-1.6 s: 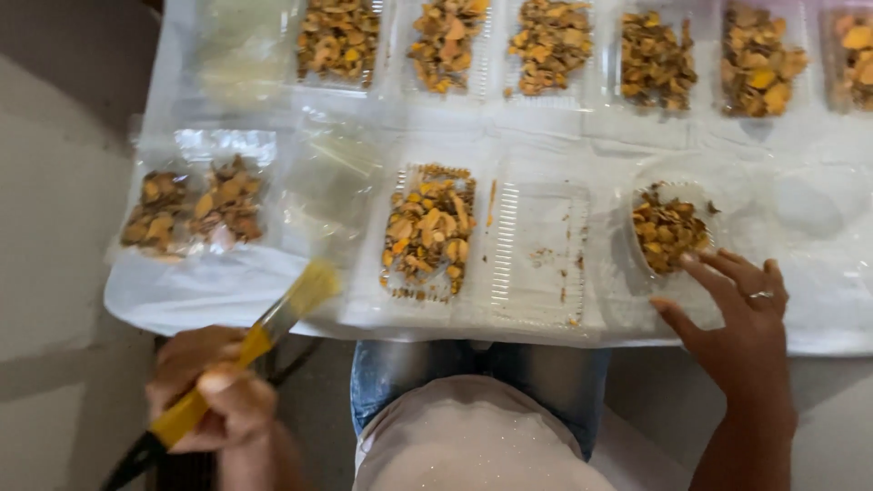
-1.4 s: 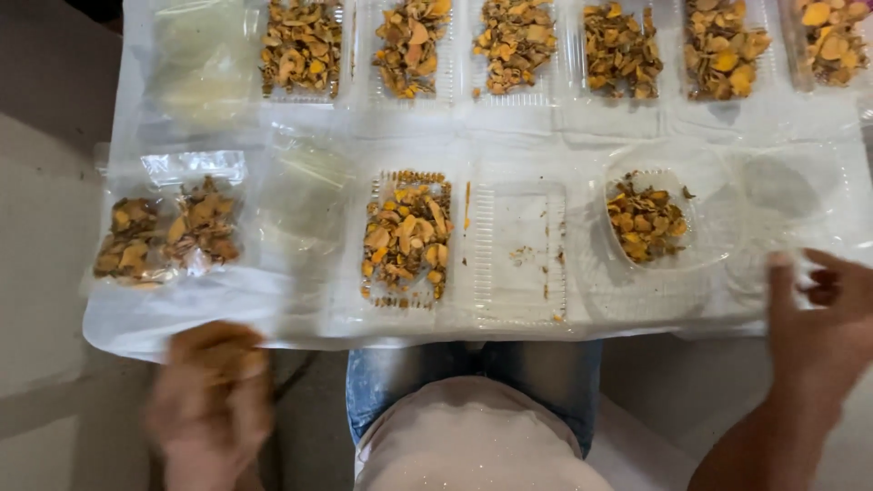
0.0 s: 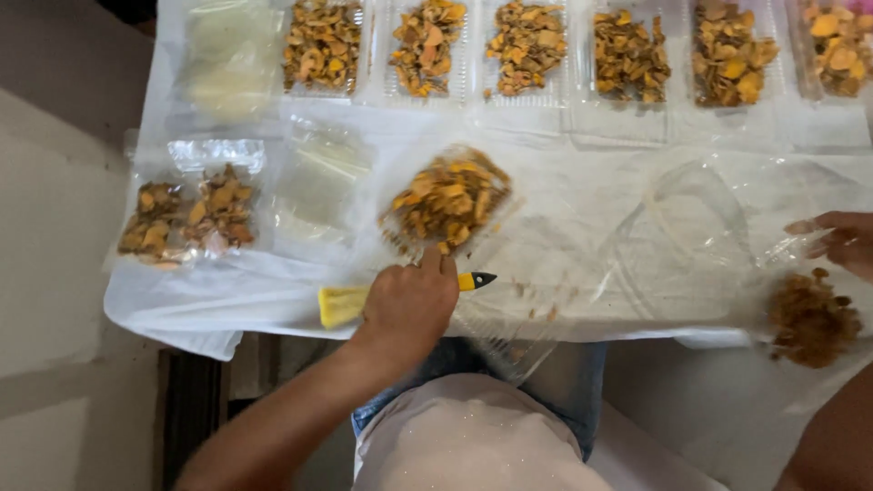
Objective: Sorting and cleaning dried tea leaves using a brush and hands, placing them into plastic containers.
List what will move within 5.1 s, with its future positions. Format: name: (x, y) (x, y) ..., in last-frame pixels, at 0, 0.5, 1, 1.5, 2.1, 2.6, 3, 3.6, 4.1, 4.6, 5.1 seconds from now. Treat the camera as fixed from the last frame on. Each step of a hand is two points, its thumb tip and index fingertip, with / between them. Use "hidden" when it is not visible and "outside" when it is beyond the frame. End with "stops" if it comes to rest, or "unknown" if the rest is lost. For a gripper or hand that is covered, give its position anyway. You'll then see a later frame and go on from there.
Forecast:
yellow-handled paintbrush: (402, 293) (381, 204) (418, 161) (367, 134) (388, 283) (472, 289) (424, 279) (426, 257) (395, 254) (468, 280) (479, 317)
clear clamshell tray of dried slices: (480, 259) (452, 261) (450, 247) (439, 239) stops
round clear tub full of dried slices: (812, 311) (820, 239) (770, 205) (742, 195) stops
round clear plastic tub: (709, 225) (635, 229) stops
narrow dried orange slice: hidden hidden hidden hidden (503, 228) (538, 236) (531, 222) (557, 242) (633, 228) (633, 228) hidden
dried orange slice: hidden hidden hidden hidden hidden hidden hidden hidden hidden (531, 221) (588, 221)
left hand: (427, 280)/(429, 277) (426, 213)/(430, 209) (438, 197)/(453, 201) (397, 126)/(398, 154) (397, 286)/(405, 251) (482, 295)/(485, 274) (440, 280)/(419, 279) (434, 247)/(442, 247) (395, 242)/(408, 245) (474, 294)/(471, 287) (495, 314)/(492, 312)
right hand: (817, 250)/(797, 216) (796, 184)/(766, 205) (754, 177)/(705, 186) (717, 175)/(708, 138) (520, 232)/(513, 224) (547, 241)/(561, 194) (550, 235)/(550, 219) (573, 270)/(586, 268) (485, 257)/(482, 240) (529, 231)/(537, 211) (597, 238)/(613, 230)

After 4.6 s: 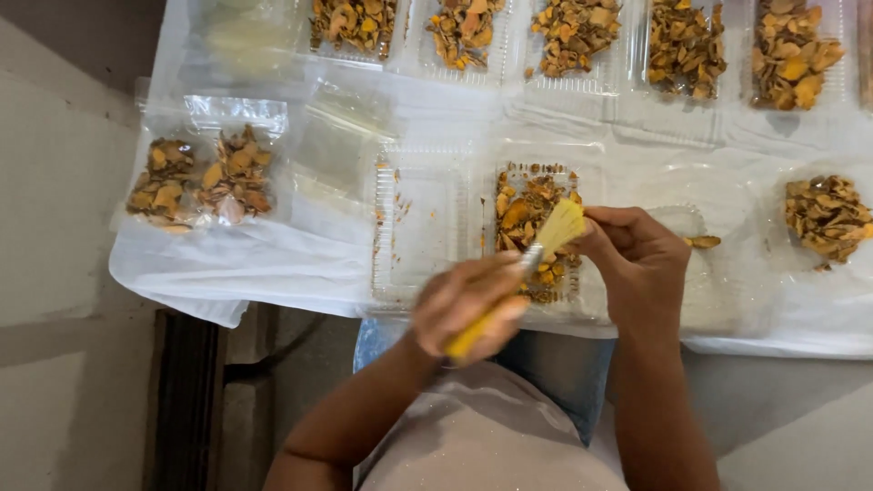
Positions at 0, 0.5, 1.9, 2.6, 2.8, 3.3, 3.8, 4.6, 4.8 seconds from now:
yellow-handled paintbrush: (511, 282) (513, 318) (483, 293) (440, 289) (503, 282) (513, 307) (433, 282) (481, 288) (485, 292)
dried orange slice: (578, 218) (643, 224) hidden hidden hidden hidden hidden hidden hidden
bright orange dried slice: hidden hidden hidden (535, 217) (559, 219) (620, 218) (664, 248) hidden hidden
left hand: (517, 297)/(516, 291) (529, 316)/(528, 314) (501, 291)/(502, 278) (449, 285)/(448, 269) (512, 295)/(508, 280) (525, 309)/(527, 290) (441, 284)/(437, 263) (488, 283)/(492, 272) (488, 297)/(492, 282)
right hand: (575, 229)/(586, 209) (651, 244)/(670, 237) (672, 239)/(681, 235) (537, 228)/(541, 216) (561, 231)/(570, 223) (634, 235)/(641, 234) (508, 216)/(501, 196) (567, 263)/(574, 225) (579, 271)/(582, 237)

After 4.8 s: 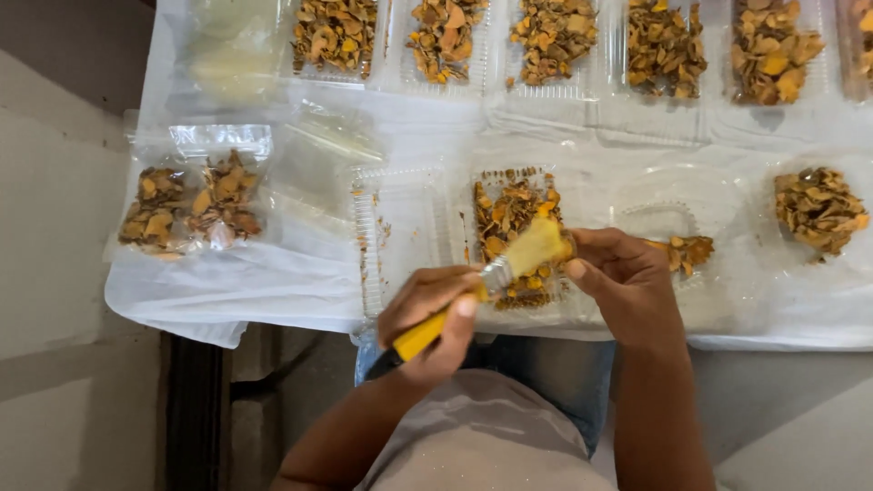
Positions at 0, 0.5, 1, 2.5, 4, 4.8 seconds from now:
yellow-handled paintbrush: (472, 295) (457, 296) (419, 262) (448, 288) (435, 269) (507, 285)
left hand: (474, 299)/(478, 284) (468, 294)/(460, 276) (427, 252)/(427, 239) (459, 282)/(459, 270) (449, 261)/(440, 247) (512, 283)/(514, 272)
right hand: (569, 268)/(570, 234) (608, 254)/(624, 230) (486, 240)/(494, 233) (521, 249)/(534, 240) (646, 249)/(667, 231) (565, 232)/(571, 220)

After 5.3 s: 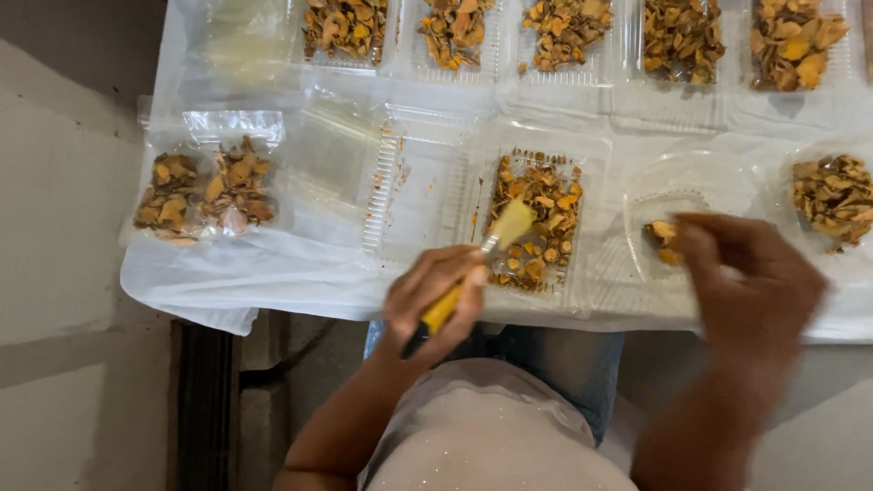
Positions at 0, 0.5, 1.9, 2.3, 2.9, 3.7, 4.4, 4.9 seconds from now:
yellow-handled paintbrush: (468, 277) (442, 270) (455, 264) (459, 271) (508, 275) (444, 265) (499, 285) (427, 270)
left hand: (476, 271)/(476, 258) (452, 262)/(451, 251) (463, 257)/(465, 247) (472, 264)/(470, 251) (516, 274)/(519, 262) (455, 259)/(455, 244) (505, 284)/(509, 272) (434, 263)/(435, 245)
right hand: (689, 232)/(703, 221) (548, 214)/(550, 205) (585, 207)/(580, 197) (579, 208)/(585, 204) (574, 217)/(586, 207) (565, 219)/(569, 212) (584, 237)/(599, 226) (560, 231)/(553, 212)

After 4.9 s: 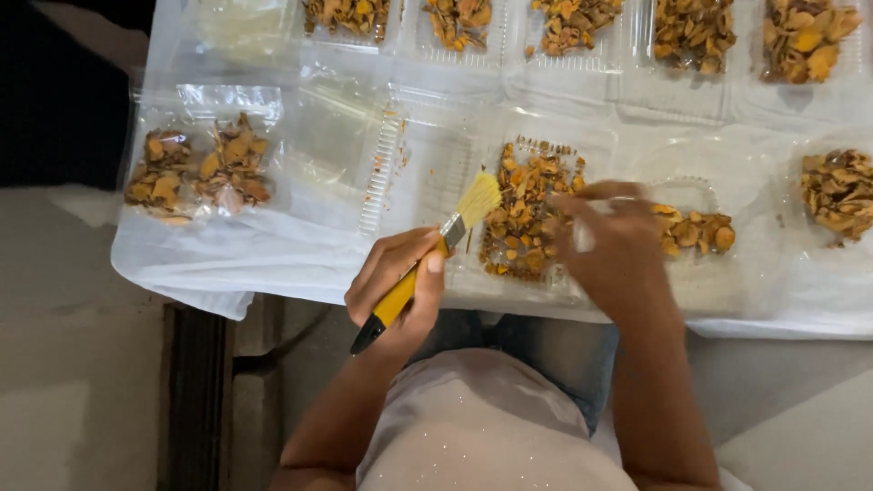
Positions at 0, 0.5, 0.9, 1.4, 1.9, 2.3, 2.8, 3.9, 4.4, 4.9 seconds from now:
yellow-handled paintbrush: (428, 261) (450, 269) (497, 284) (436, 255) (446, 261) (487, 274) (452, 261) (509, 265) (452, 254) (496, 273)
left hand: (436, 253)/(437, 235) (461, 266)/(462, 248) (503, 293)/(503, 275) (446, 247)/(441, 232) (453, 256)/(454, 238) (492, 281)/(495, 267) (463, 254)/(457, 241) (517, 265)/(519, 254) (461, 247)/(461, 231) (480, 265)/(479, 253)
right hand: (562, 224)/(555, 205) (548, 219)/(547, 203) (563, 230)/(569, 212) (669, 234)/(666, 212) (526, 212)/(532, 202) (572, 210)/(583, 196) (674, 222)/(683, 195) (580, 206)/(590, 192) (564, 224)/(557, 207) (564, 228)/(565, 216)

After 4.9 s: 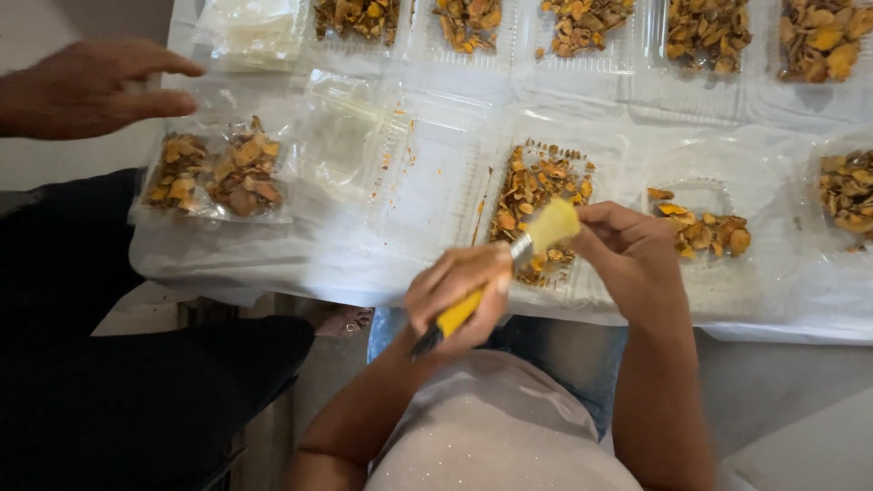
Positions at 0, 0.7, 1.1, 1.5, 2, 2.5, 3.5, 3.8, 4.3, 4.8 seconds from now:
yellow-handled paintbrush: (496, 276) (455, 259) (432, 257) (480, 268) (451, 254) (434, 263) (505, 291) (486, 282) (444, 269) (512, 287)
left hand: (481, 267)/(480, 255) (468, 252)/(462, 235) (441, 251)/(441, 236) (495, 265)/(493, 253) (464, 248)/(457, 236) (440, 258)/(443, 241) (515, 293)/(513, 279) (499, 274)/(495, 267) (451, 265)/(452, 252) (520, 290)/(521, 275)
right hand: (567, 229)/(568, 216) (684, 229)/(709, 201) (519, 213)/(527, 209) (559, 215)/(557, 205) (706, 217)/(722, 214) (535, 196)/(527, 179) (564, 203)/(572, 193) (702, 208)/(718, 207) (567, 213)/(549, 200) (572, 233)/(569, 229)

